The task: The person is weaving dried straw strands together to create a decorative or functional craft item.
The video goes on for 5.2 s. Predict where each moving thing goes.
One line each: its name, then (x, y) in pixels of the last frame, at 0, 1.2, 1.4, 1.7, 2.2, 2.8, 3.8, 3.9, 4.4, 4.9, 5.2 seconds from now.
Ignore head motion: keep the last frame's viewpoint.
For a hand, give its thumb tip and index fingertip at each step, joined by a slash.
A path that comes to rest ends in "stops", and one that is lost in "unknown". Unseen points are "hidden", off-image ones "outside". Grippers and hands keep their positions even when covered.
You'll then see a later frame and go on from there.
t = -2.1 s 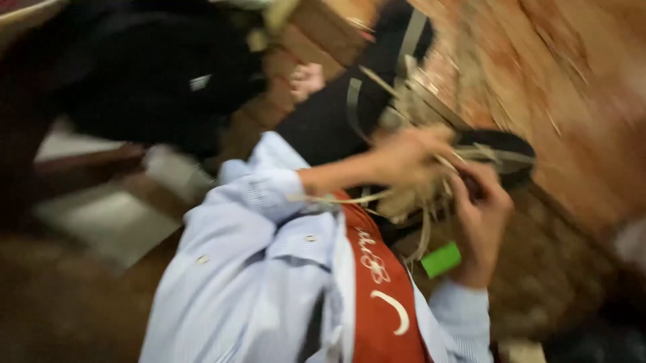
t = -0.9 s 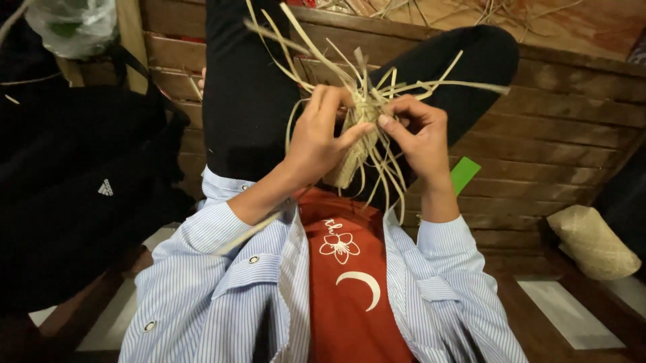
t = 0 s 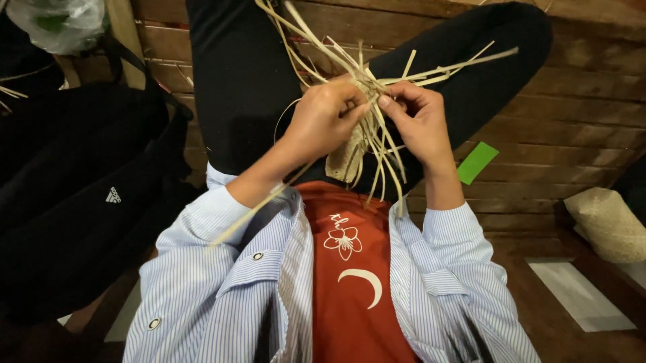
left hand: (367, 111)/(363, 108) (354, 108)/(371, 74) (370, 104)/(375, 100) (362, 104)/(350, 109) (357, 100)/(338, 106) (361, 101)/(358, 102) (360, 102)/(358, 104) (354, 102)/(349, 103) (362, 104)/(357, 110) (368, 104)/(356, 113) (369, 108)/(365, 116)
right hand: (376, 97)/(375, 94) (373, 101)/(377, 109) (372, 101)/(371, 104) (363, 103)/(368, 103) (371, 125)/(381, 128) (389, 79)/(389, 95) (426, 123)/(418, 104) (410, 129)/(398, 112) (379, 98)/(378, 93) (379, 104)/(385, 109) (373, 129)/(377, 128)

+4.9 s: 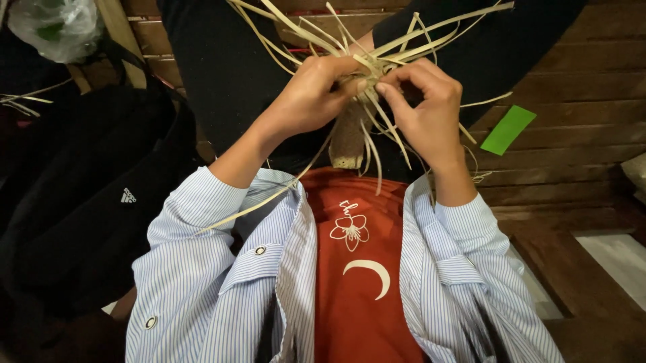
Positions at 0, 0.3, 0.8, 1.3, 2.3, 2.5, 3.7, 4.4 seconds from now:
left hand: (365, 82)/(352, 94) (365, 88)/(361, 98) (359, 93)/(359, 95) (364, 91)/(365, 67) (367, 103)/(369, 79) (381, 107)/(374, 80) (360, 76)/(355, 78) (367, 82)/(367, 81)
right hand: (377, 81)/(384, 87) (371, 111)/(376, 110) (376, 112)/(376, 107) (383, 93)/(379, 81) (382, 88)/(386, 94) (384, 90)/(386, 94) (378, 95)/(380, 93) (378, 94)/(383, 95)

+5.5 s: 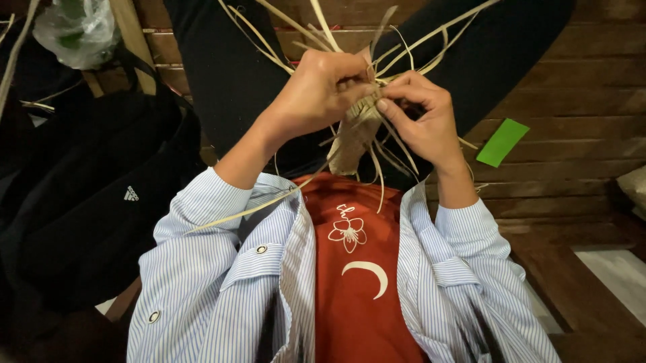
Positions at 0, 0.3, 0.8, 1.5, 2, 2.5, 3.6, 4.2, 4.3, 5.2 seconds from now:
left hand: (369, 89)/(361, 92) (373, 89)/(362, 100) (370, 113)/(361, 106) (361, 101)/(368, 100) (360, 108)/(372, 103) (364, 106)/(371, 100) (365, 110)/(378, 102) (369, 111)/(377, 102) (369, 109)/(379, 103) (358, 107)/(375, 78)
right hand: (378, 101)/(377, 96) (371, 98)/(376, 104) (369, 114)/(378, 109) (370, 109)/(375, 109) (379, 110)/(381, 110) (373, 115)/(383, 101) (377, 110)/(380, 114) (373, 115)/(375, 114) (374, 116)/(377, 118) (388, 113)/(386, 104)

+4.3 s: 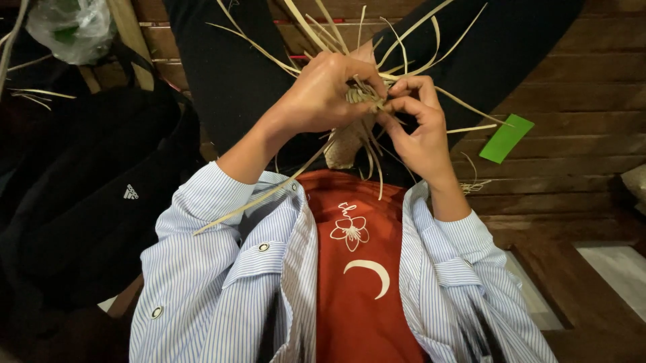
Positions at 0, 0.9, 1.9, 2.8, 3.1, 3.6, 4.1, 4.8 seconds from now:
partly woven straw craft with loose strands: (352, 118) (354, 114) (383, 184) (289, 201) (272, 195) (305, 157) (326, 138) (336, 115)
left hand: (374, 105)/(384, 98) (363, 102)/(381, 73) (400, 168)/(420, 129) (291, 166)/(295, 160) (277, 163)/(280, 159) (299, 135)/(300, 129) (327, 125)/(330, 117) (349, 106)/(351, 99)
right hand: (379, 111)/(382, 114) (394, 109)/(392, 99) (410, 159)/(411, 148) (298, 190)/(301, 189) (292, 176)/(292, 166) (310, 193)/(308, 184) (343, 130)/(341, 133) (362, 107)/(360, 103)

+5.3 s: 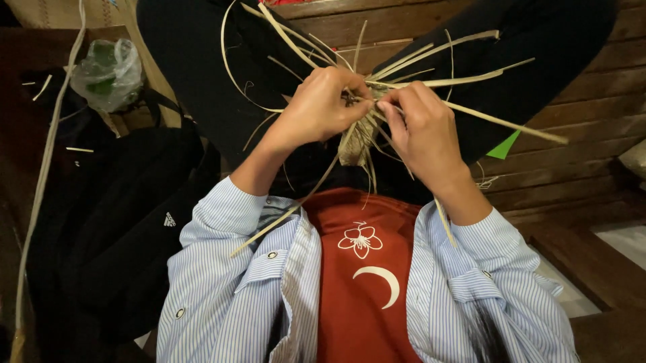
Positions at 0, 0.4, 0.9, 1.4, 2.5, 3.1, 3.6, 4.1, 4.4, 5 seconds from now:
partly woven straw craft with loose strands: (359, 121) (361, 119) (365, 126) (377, 130) (384, 117) (386, 109) stops
left hand: (369, 102)/(369, 105) (371, 95)/(368, 94) (377, 100)/(374, 101) (390, 93)/(389, 98) (395, 101)/(402, 90) (395, 91)/(397, 70) (393, 94)/(397, 72) (393, 75)/(391, 79) (398, 72)/(393, 77) (388, 92)/(395, 80)
right hand: (382, 104)/(389, 105) (375, 124)/(377, 117) (378, 122)/(386, 109) (394, 110)/(396, 105) (399, 103)/(406, 99) (401, 92)/(402, 91) (403, 90)/(404, 86) (396, 86)/(396, 86) (396, 85)/(399, 88) (396, 99)/(400, 86)

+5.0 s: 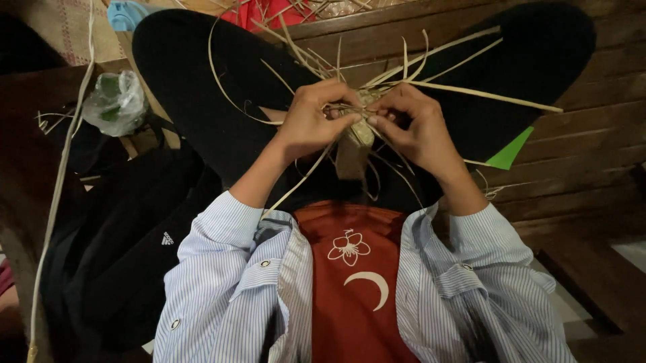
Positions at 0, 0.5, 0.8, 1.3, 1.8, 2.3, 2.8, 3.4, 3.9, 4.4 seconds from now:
left hand: (359, 115)/(363, 105) (355, 118)/(355, 103) (351, 117)/(355, 101) (350, 138)/(357, 141) (348, 137)/(359, 131) (355, 131)/(336, 107) (348, 122)/(347, 105) (341, 122)/(332, 108) (341, 121)/(333, 108) (347, 122)/(339, 109)
right hand: (367, 121)/(370, 109) (367, 115)/(371, 114) (364, 118)/(367, 111) (374, 131)/(374, 128) (372, 134)/(373, 127) (381, 107)/(381, 107) (362, 122)/(365, 118) (340, 151)/(338, 139) (373, 134)/(370, 134) (357, 121)/(356, 120)

